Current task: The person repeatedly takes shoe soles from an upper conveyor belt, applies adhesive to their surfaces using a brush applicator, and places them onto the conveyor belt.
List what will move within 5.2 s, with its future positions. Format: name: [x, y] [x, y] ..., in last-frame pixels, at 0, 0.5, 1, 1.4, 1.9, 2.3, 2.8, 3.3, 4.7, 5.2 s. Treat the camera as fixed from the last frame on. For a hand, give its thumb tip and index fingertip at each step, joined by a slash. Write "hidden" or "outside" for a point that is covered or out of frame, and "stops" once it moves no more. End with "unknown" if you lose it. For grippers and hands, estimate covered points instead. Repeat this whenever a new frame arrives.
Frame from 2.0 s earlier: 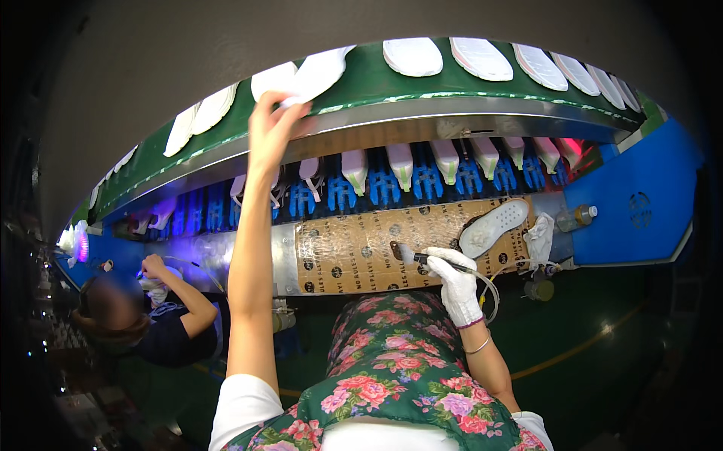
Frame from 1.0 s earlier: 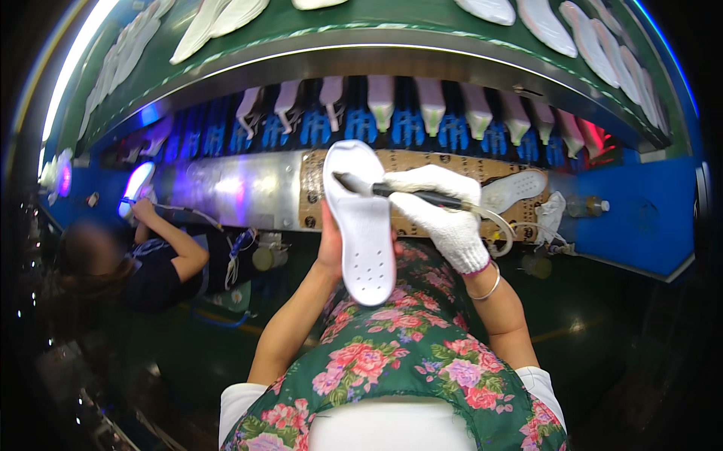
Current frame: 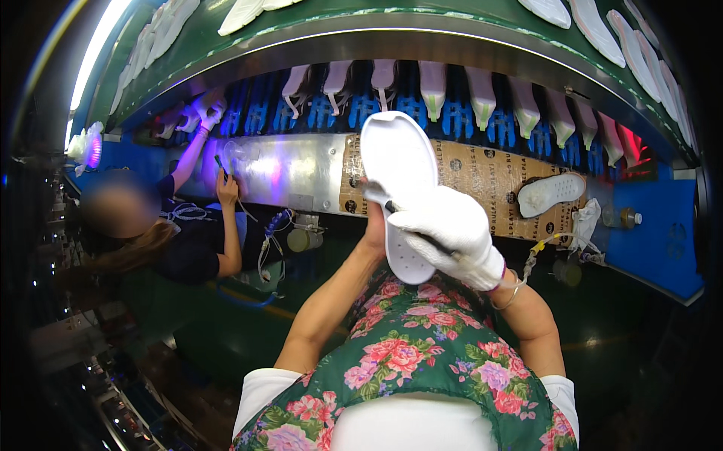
adhesive brush applicator: [416, 225] [432, 207] [405, 234] [411, 242] [418, 245] [421, 249] [423, 236] [430, 235] [461, 195] [454, 195]
white shoe sole: [402, 194] [381, 178] [356, 152] [347, 155] [390, 156] [409, 165] [425, 190] [418, 189] [421, 183] [403, 169]
left hand: [359, 179]/[414, 165] [323, 165]/[391, 140] [310, 152]/[392, 148] [298, 151]/[376, 146] [338, 126]/[419, 141] [376, 121]/[431, 143] [445, 152]/[430, 177] [452, 156]/[426, 172] [383, 163]/[418, 151] [360, 173]/[421, 154]
right hand: [412, 231]/[400, 220] [421, 207]/[413, 193] [399, 247]/[383, 237] [402, 248]/[397, 243] [410, 249]/[398, 240] [405, 253]/[399, 244] [411, 241]/[403, 230] [420, 242]/[411, 232] [454, 201]/[453, 186] [445, 196]/[444, 176]

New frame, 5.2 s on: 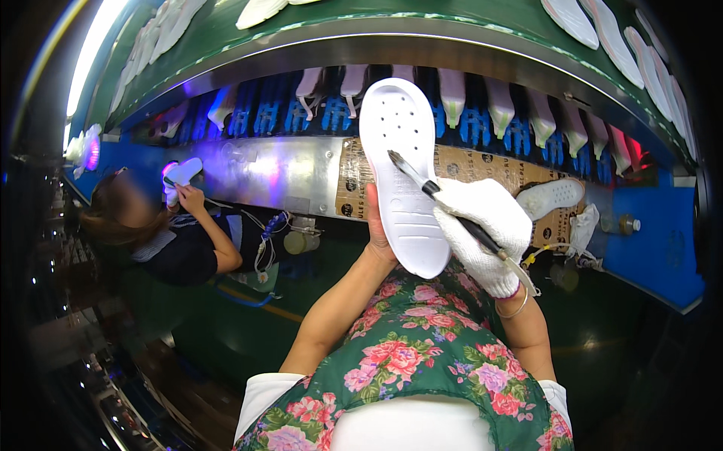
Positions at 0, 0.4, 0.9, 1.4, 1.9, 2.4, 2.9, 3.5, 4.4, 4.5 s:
adhesive brush applicator: [454, 210] [445, 195] [439, 209] [441, 202] [424, 235] [444, 227] [430, 246] [436, 251] [442, 240] [442, 246]
white shoe sole: [404, 178] [426, 184] [417, 162] [401, 157] [395, 145] [398, 138] [402, 137] [436, 146] [441, 139] [440, 140]
left hand: [362, 182]/[423, 162] [389, 193]/[438, 170] [384, 180]/[445, 163] [357, 168]/[416, 141] [354, 155]/[428, 143] [345, 151]/[415, 125] [331, 152]/[427, 150] [333, 138]/[441, 139] [361, 130]/[453, 133] [361, 131]/[453, 134]
right hand: [445, 210]/[445, 192] [442, 203]/[435, 176] [423, 206]/[426, 188] [430, 205]/[428, 189] [410, 233]/[406, 221] [433, 228]/[427, 214] [419, 255]/[415, 241] [435, 254]/[434, 236] [435, 242]/[432, 228] [433, 249]/[428, 235]

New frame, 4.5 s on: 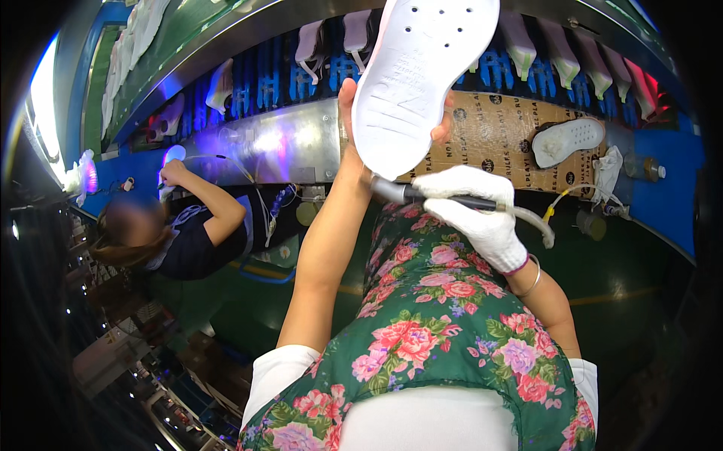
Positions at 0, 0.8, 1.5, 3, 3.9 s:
adhesive brush applicator: [446, 200] [482, 156] [481, 167] [500, 181] [485, 173]
white shoe sole: [413, 72] [434, 116] [428, 102] hidden hidden
left hand: [330, 83]/[440, 68] [379, 107]/[441, 100] [367, 102]/[435, 93] outside outside
right hand: [436, 205]/[429, 189] [462, 159]/[456, 145] [463, 174]/[460, 157] [502, 177]/[500, 167] [487, 169]/[483, 159]

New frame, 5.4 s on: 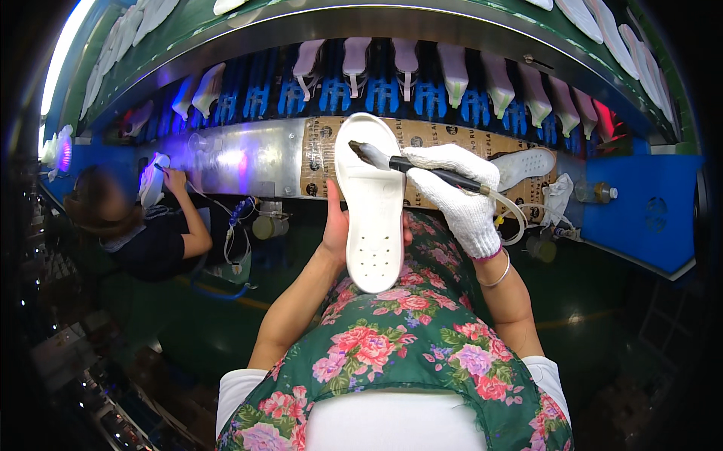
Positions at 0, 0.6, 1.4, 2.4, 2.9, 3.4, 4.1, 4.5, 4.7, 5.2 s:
adhesive brush applicator: [427, 173] [396, 201] [370, 210] [369, 231] [382, 221] [375, 218] [381, 210] [381, 226] [385, 218] [439, 146]
white shoe sole: [372, 203] [387, 188] [340, 164] [314, 140] [345, 131] [379, 147] [382, 164] [379, 152] [380, 148] [386, 147]
left hand: [322, 179]/[405, 192] [341, 166]/[398, 153] [293, 147]/[349, 129] [266, 130]/[340, 120] [293, 104]/[376, 113] [358, 99]/[394, 116] [404, 130]/[389, 140] [409, 118]/[389, 136] [398, 105]/[385, 133] [370, 130]/[401, 131]
right hand: [413, 175]/[412, 154] [390, 191]/[378, 176] [369, 213]/[354, 195] [361, 234]/[346, 224] [367, 225]/[358, 215] [368, 231]/[351, 222] [370, 222]/[363, 210] [372, 225]/[359, 214] [374, 220]/[364, 206] [425, 150]/[423, 129]

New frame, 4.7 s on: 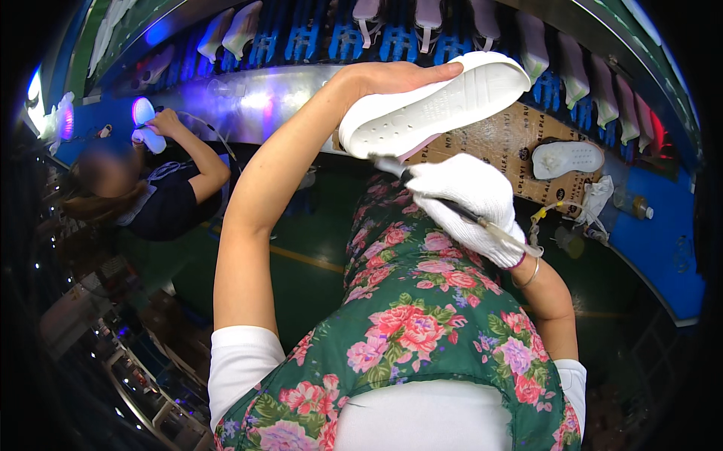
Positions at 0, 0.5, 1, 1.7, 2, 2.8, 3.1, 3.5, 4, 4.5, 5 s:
adhesive brush applicator: [441, 198] [510, 128] [483, 183] [511, 146] [498, 143] [487, 151] [491, 147] [480, 163] [451, 203] [474, 180] [467, 201]
white shoe sole: [434, 110] [439, 110] [426, 139] [444, 128] [444, 118] [437, 99] [421, 85] [412, 77] [421, 68] [466, 79] [492, 100]
left hand: [464, 69]/[439, 95] [424, 89]/[457, 95] [355, 112]/[419, 107] [398, 128]/[455, 104] [406, 124]/[466, 112] [378, 92]/[463, 76] [372, 88]/[454, 75] [360, 80]/[448, 70] [361, 75]/[460, 83] [375, 62]/[486, 97] [409, 63]/[501, 86]
right hand: [427, 197]/[420, 181] [494, 128]/[495, 105] [463, 184]/[465, 162] [494, 150]/[503, 112] [480, 148]/[494, 115] [475, 152]/[477, 124] [473, 152]/[478, 135] [463, 170]/[466, 153] [444, 204]/[441, 191] [457, 191]/[460, 174] [458, 207]/[458, 194]

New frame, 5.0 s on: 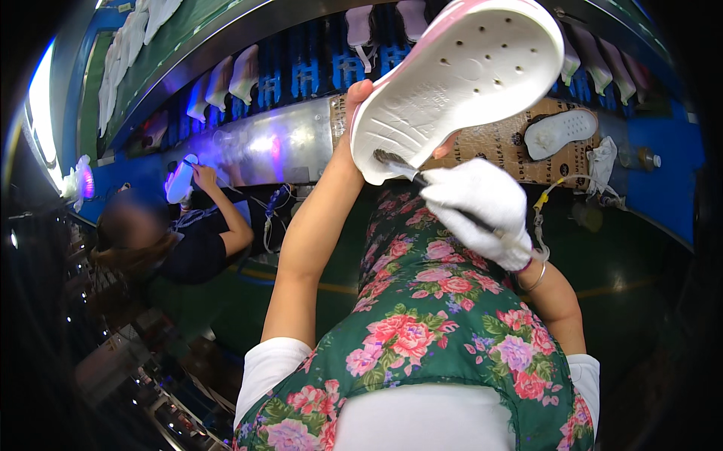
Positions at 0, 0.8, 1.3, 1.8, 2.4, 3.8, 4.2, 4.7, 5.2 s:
adhesive brush applicator: [443, 198] [451, 179] [484, 142] [530, 168] [497, 157] [438, 122] [437, 120] [398, 179] [407, 188]
white shoe sole: [443, 92] [423, 85] [432, 105] outside outside hidden hidden hidden hidden
white shoe sole: hidden hidden outside outside outside [405, 157] [392, 151] [359, 133] [332, 120]
left hand: [353, 84]/[449, 76] [360, 74]/[429, 66] [375, 94]/[444, 94] outside outside [352, 140]/[435, 127] [343, 135]/[427, 115] [299, 129]/[381, 91] [290, 124]/[376, 97]
right hand: [438, 207]/[430, 194] [448, 185]/[440, 164] [487, 149]/[485, 128] [530, 168]/[532, 156] [499, 154]/[497, 143] [429, 126]/[416, 106] [427, 131]/[421, 111] [397, 181]/[380, 167] [397, 199]/[381, 187]

